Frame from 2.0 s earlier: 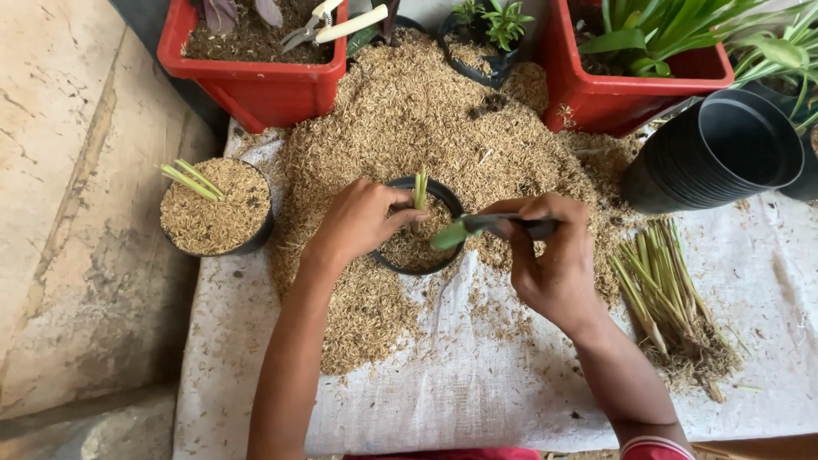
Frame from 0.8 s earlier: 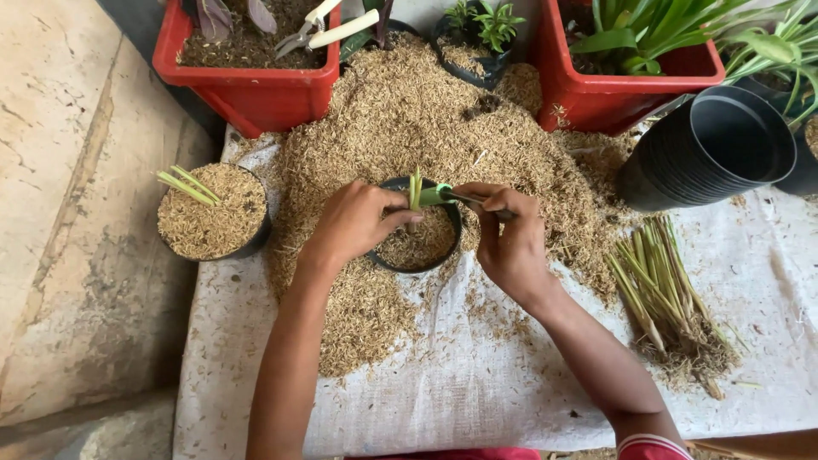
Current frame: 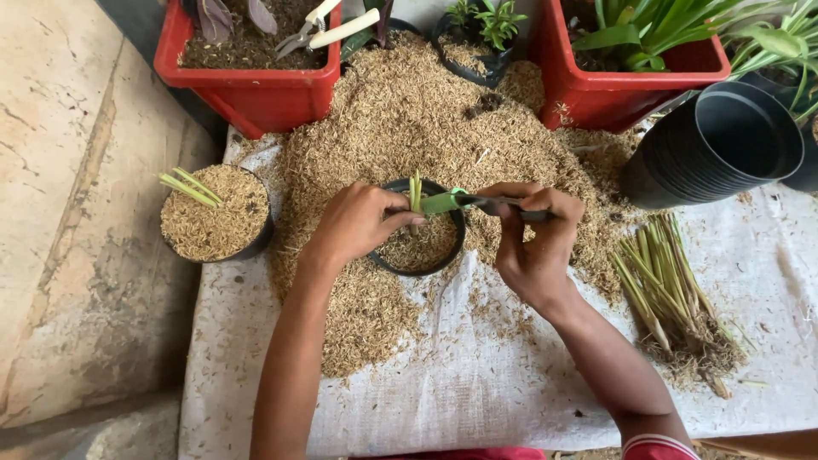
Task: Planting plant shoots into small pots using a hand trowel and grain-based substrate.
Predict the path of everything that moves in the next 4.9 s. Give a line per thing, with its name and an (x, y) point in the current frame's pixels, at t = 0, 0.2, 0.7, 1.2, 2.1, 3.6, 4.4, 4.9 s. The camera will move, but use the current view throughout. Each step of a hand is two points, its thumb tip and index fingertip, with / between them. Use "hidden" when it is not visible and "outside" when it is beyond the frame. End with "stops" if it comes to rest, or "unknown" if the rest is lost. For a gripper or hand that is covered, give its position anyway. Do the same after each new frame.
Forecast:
hand trowel with green handle: (483, 203) (490, 200) (492, 209) (478, 226) (459, 237) (492, 209) (484, 216) (470, 233)
right hand: (512, 198)/(529, 203) (512, 192)/(533, 193) (518, 198)/(539, 198) (491, 212)/(505, 206) (484, 227)/(487, 224) (519, 204)/(524, 200) (509, 205)/(523, 202) (489, 221)/(506, 219)

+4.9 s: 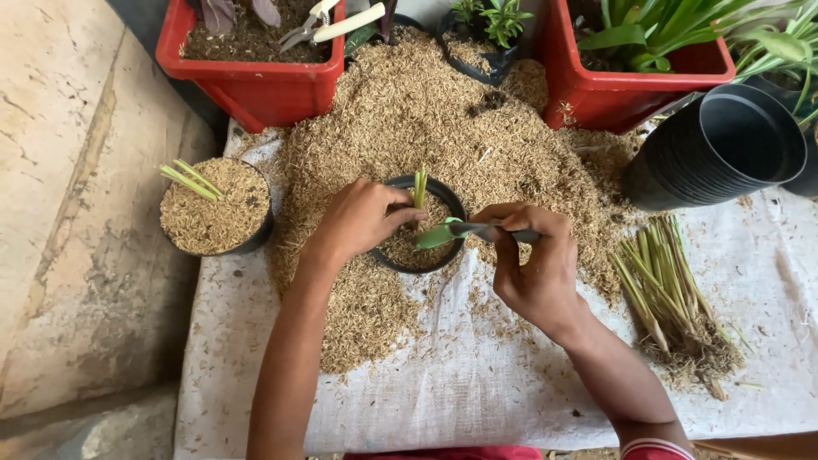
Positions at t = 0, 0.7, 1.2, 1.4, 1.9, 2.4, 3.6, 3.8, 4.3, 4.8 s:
hand trowel with green handle: (476, 230) (423, 245) (568, 214) (560, 241) (530, 215) (531, 213) (478, 185) (477, 183) (638, 131) (568, 158)
left hand: (412, 212)/(411, 208) (403, 210)/(383, 171) (443, 274)/(387, 184) (416, 289)/(396, 174) (415, 290)/(396, 179) (423, 224)/(423, 195) (411, 208)/(407, 207) stops
right hand: (495, 218)/(512, 217) (416, 255)/(417, 228) (616, 260)/(603, 230) (610, 289)/(592, 262) (549, 245)/(540, 234) (567, 252)/(547, 225) (467, 241)/(487, 210) (466, 237)/(483, 214) (609, 166)/(598, 157) (525, 172)/(516, 146)

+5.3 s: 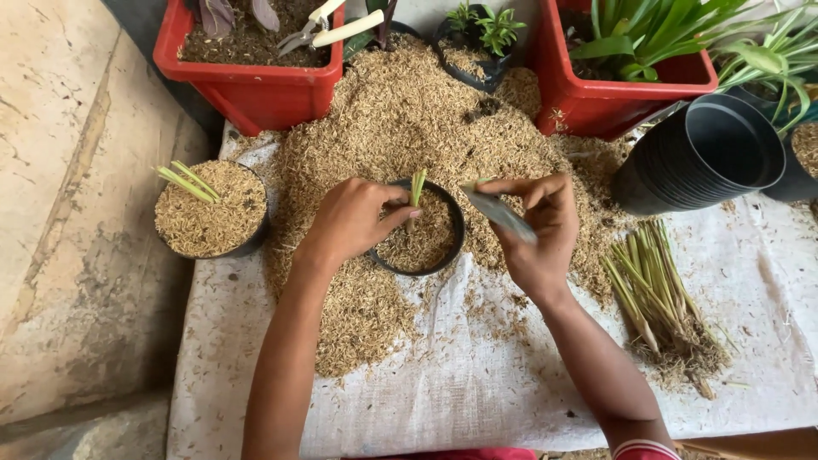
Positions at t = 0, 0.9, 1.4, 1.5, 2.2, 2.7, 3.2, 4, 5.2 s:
hand trowel with green handle: (497, 212) (475, 221) (485, 216) (487, 215) (483, 201) (479, 214) (469, 224) (461, 239) (480, 209)
right hand: (478, 203)/(522, 206) (477, 215)/(512, 204) (497, 215)/(524, 209) (500, 214)/(526, 207) (509, 199)/(519, 206) (507, 213)/(506, 214) (491, 215)/(510, 224) (489, 236)/(493, 237) (514, 212)/(510, 221)

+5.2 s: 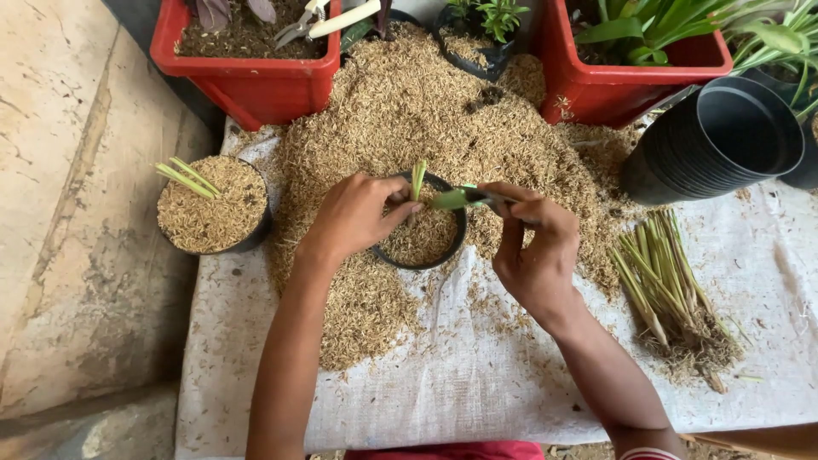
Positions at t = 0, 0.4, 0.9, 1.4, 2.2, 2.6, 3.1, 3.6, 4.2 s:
hand trowel with green handle: (479, 198) (468, 187) (475, 189) (468, 213) (468, 214) (478, 202) (558, 118) (542, 261) (511, 214)
left hand: (408, 207)/(408, 201) (406, 207)/(406, 202) (405, 207)/(406, 202) (409, 205)/(407, 201) (409, 206)/(407, 200) (407, 205)/(406, 199) (448, 220)/(379, 161) (416, 277)/(391, 157) (410, 288)/(398, 165)
right hand: (515, 200)/(510, 210) (501, 194)/(499, 198) (512, 200)/(503, 208) (490, 210)/(501, 208) (508, 216)/(505, 218) (478, 196)/(518, 164) (535, 162)/(581, 111) (576, 286)/(569, 249) (527, 236)/(527, 206)

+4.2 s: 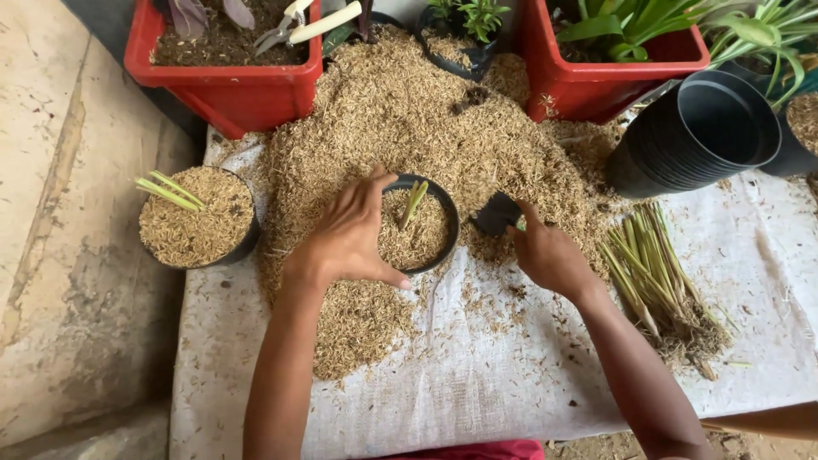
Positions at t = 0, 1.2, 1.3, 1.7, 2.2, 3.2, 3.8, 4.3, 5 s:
hand trowel with green handle: (500, 215) (438, 210) (441, 208) (450, 197) (498, 154) (465, 199) (450, 214) (439, 226) (473, 208)
left hand: (404, 295)/(386, 171) (389, 207)/(385, 201) stops
right hand: (517, 236)/(516, 206) (474, 227)/(465, 198) (475, 223)/(465, 191) (494, 219)/(485, 185) (481, 162)/(482, 154) (472, 195)/(511, 168) (455, 211)/(477, 199) (451, 216)/(475, 208) (486, 204)/(505, 190)

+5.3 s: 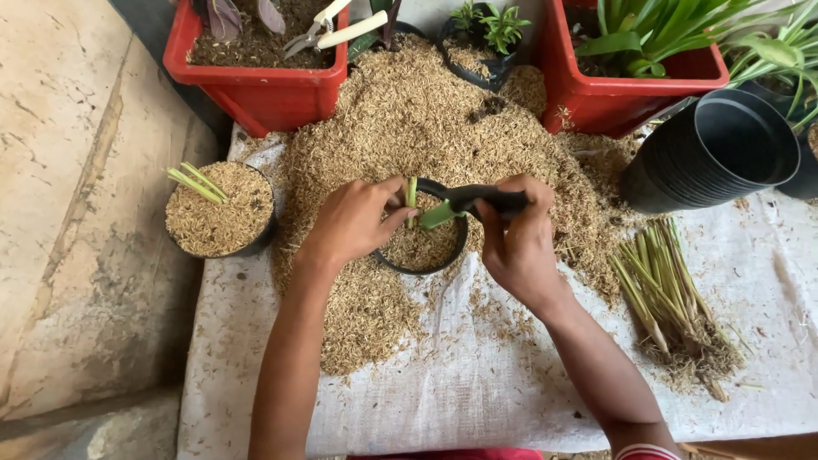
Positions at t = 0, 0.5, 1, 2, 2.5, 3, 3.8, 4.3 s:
hand trowel with green handle: (473, 201) (480, 191) (479, 210) (468, 234) (481, 219) (486, 230) (441, 238) (463, 248)
right hand: (486, 198)/(503, 186) (500, 190)/(517, 181) (503, 206)/(518, 204) (489, 224)/(501, 221) (500, 211)/(503, 203) (507, 219)/(517, 210) (475, 236)/(476, 235) (486, 238)/(485, 230)

